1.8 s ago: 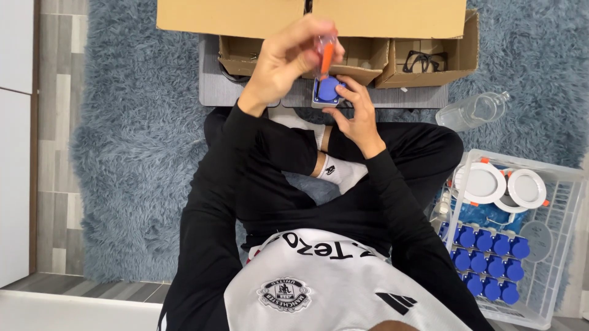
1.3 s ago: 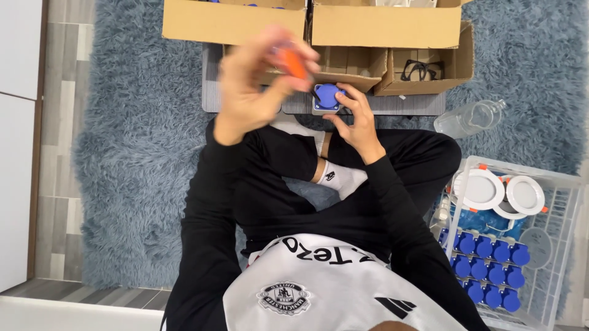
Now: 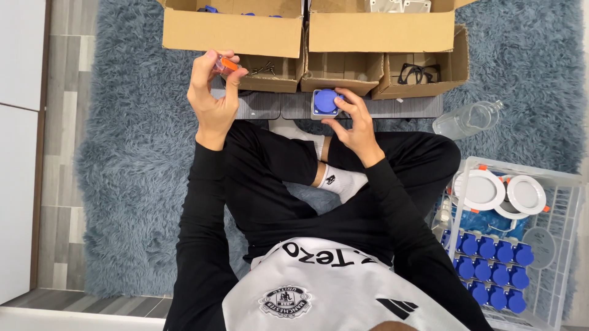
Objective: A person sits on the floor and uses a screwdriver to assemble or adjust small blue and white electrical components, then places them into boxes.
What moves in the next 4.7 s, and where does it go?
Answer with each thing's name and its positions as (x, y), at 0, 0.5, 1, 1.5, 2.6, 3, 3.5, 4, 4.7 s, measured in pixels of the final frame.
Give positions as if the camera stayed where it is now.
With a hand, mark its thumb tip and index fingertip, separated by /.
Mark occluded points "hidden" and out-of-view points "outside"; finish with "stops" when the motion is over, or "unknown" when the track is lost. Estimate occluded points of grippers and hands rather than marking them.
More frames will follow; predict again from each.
orange-handled screwdriver: (233, 67) (235, 68) (196, 79) (221, 118) (213, 68) (222, 65) (192, 94) (232, 150) (244, 156)
small metal screw: hidden hidden hidden hidden hidden hidden (256, 59) (318, 148) (321, 158)
left hand: (243, 69)/(216, 53) (243, 68)/(220, 58) (200, 76)/(139, 75) (217, 124)/(144, 107) (225, 67)/(175, 64) (234, 66)/(187, 63) (197, 100)/(139, 107) (220, 157)/(159, 137) (237, 159)/(182, 141)
right hand: (322, 121)/(336, 99) (322, 121)/(336, 99) (322, 118)/(335, 97) (328, 126)/(328, 103) (302, 177)/(300, 172) (301, 190)/(299, 187) (306, 182)/(304, 178) (335, 156)/(320, 145) (329, 158)/(331, 153)

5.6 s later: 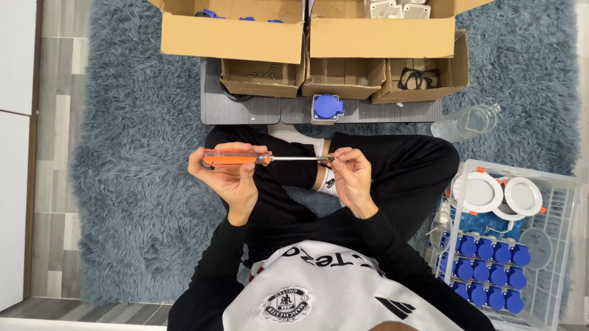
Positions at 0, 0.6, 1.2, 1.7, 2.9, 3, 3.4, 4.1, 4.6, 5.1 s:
orange-handled screwdriver: (258, 158) (214, 119) (252, 81) (290, 63) (318, 61) (315, 55) (319, 57) (317, 61) (320, 62) (316, 58)
small metal screw: (330, 158) (289, 112) (303, 99) (312, 90) hidden hidden hidden hidden hidden hidden
left hand: (250, 160)/(199, 146) (212, 122)/(141, 111) (261, 80)/(208, 60) (301, 70)/(265, 44) (318, 52)/(325, 15) (325, 54)/(325, 13) (328, 55)/(327, 17) (311, 49)/(321, 13) (314, 49)/(325, 17) (323, 52)/(322, 14)
right hand: (334, 159)/(340, 159) (305, 121)/(309, 112) (319, 116)/(327, 125) (321, 114)/(330, 125) (318, 118)/(326, 125) stops

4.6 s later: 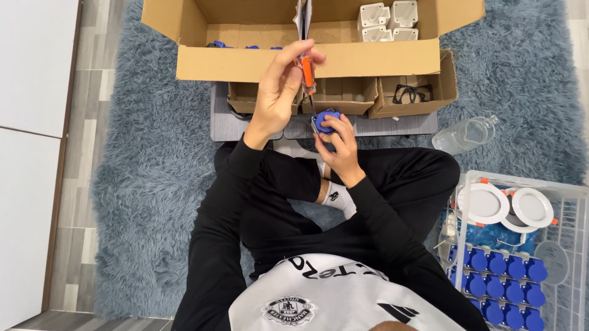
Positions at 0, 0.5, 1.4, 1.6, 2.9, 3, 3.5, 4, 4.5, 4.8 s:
left hand: (304, 70)/(311, 43) (312, 73)/(309, 41) (305, 70)/(307, 42) (311, 75)/(310, 45) (301, 71)/(305, 43) (311, 76)/(306, 45) (317, 78)/(306, 43) (306, 72)/(303, 40) stops

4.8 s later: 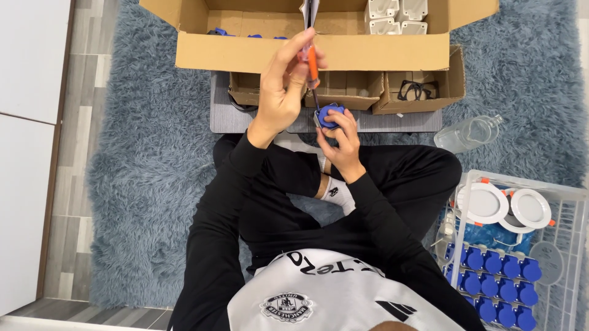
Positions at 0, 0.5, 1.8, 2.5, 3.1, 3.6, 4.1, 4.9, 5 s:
orange-handled screwdriver: (313, 74) (312, 74) (312, 71) (313, 71) (317, 71) (291, 91) (324, 222) (286, 191) (286, 191)
blue and white socket box: (329, 117) (329, 117) (330, 117) (329, 119) (330, 115) (329, 116) (336, 120) (340, 193) (335, 196)
left hand: (313, 67)/(313, 36) (310, 66)/(311, 36) (317, 69)/(314, 38) (322, 73)/(317, 39) (324, 74)/(316, 54) (307, 107)/(283, 56) (326, 225)/(334, 224) (316, 197)/(328, 186) (317, 191)/(329, 179)
right hand: (319, 128)/(327, 137) (319, 128)/(327, 138) (319, 128)/(326, 138) (319, 129)/(327, 138) (319, 126)/(328, 135) (319, 131)/(326, 133) (323, 132)/(348, 108) (338, 207)/(348, 173) (334, 213)/(343, 178)

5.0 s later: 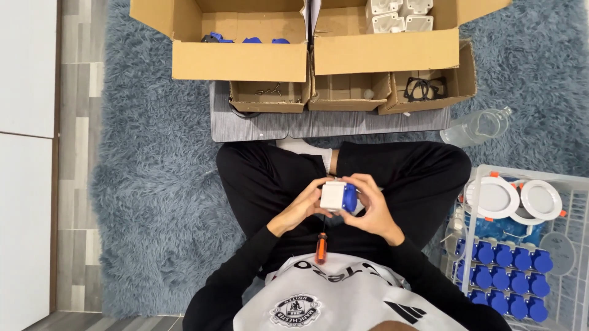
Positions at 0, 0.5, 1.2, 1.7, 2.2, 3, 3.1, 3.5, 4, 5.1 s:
left hand: (320, 191)/(332, 178) (335, 200)/(334, 172) (337, 205)/(337, 171) (335, 201)/(337, 172) (341, 206)/(344, 178) (343, 211)/(345, 186) (342, 213)/(345, 181) (337, 197)/(340, 176) (340, 210)/(341, 177) (336, 198)/(337, 170)
right hand: (339, 212)/(346, 178) (343, 203)/(347, 175) (345, 202)/(350, 174) (343, 202)/(348, 175) (348, 196)/(347, 171) (356, 188)/(345, 171) (351, 191)/(345, 175) (340, 205)/(344, 179) (348, 195)/(346, 174) (345, 205)/(347, 176)

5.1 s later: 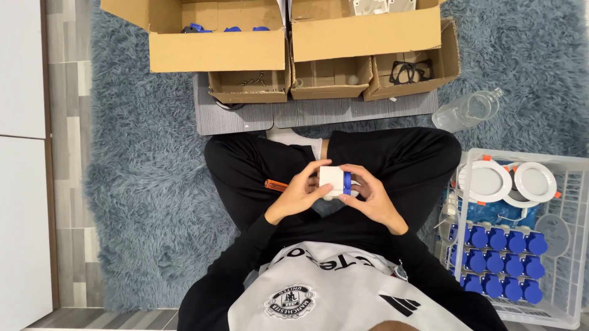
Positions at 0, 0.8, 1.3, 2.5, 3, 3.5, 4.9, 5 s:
blue and white socket box: (335, 181) (336, 182) (330, 184) (333, 183) (335, 182) (334, 185) (347, 184) (353, 187)
left hand: (331, 191)/(331, 163) (334, 195)/(333, 167) (323, 178)/(332, 169) (335, 195)/(333, 171) (330, 191)/(328, 163) (327, 187)/(331, 169) (343, 195)/(344, 166) (350, 201)/(350, 172)
right hand: (340, 197)/(341, 167) (343, 188)/(342, 162) (333, 199)/(333, 178) (342, 187)/(339, 165) (337, 200)/(340, 165) (334, 199)/(336, 173) (349, 198)/(352, 180) (359, 191)/(360, 170)

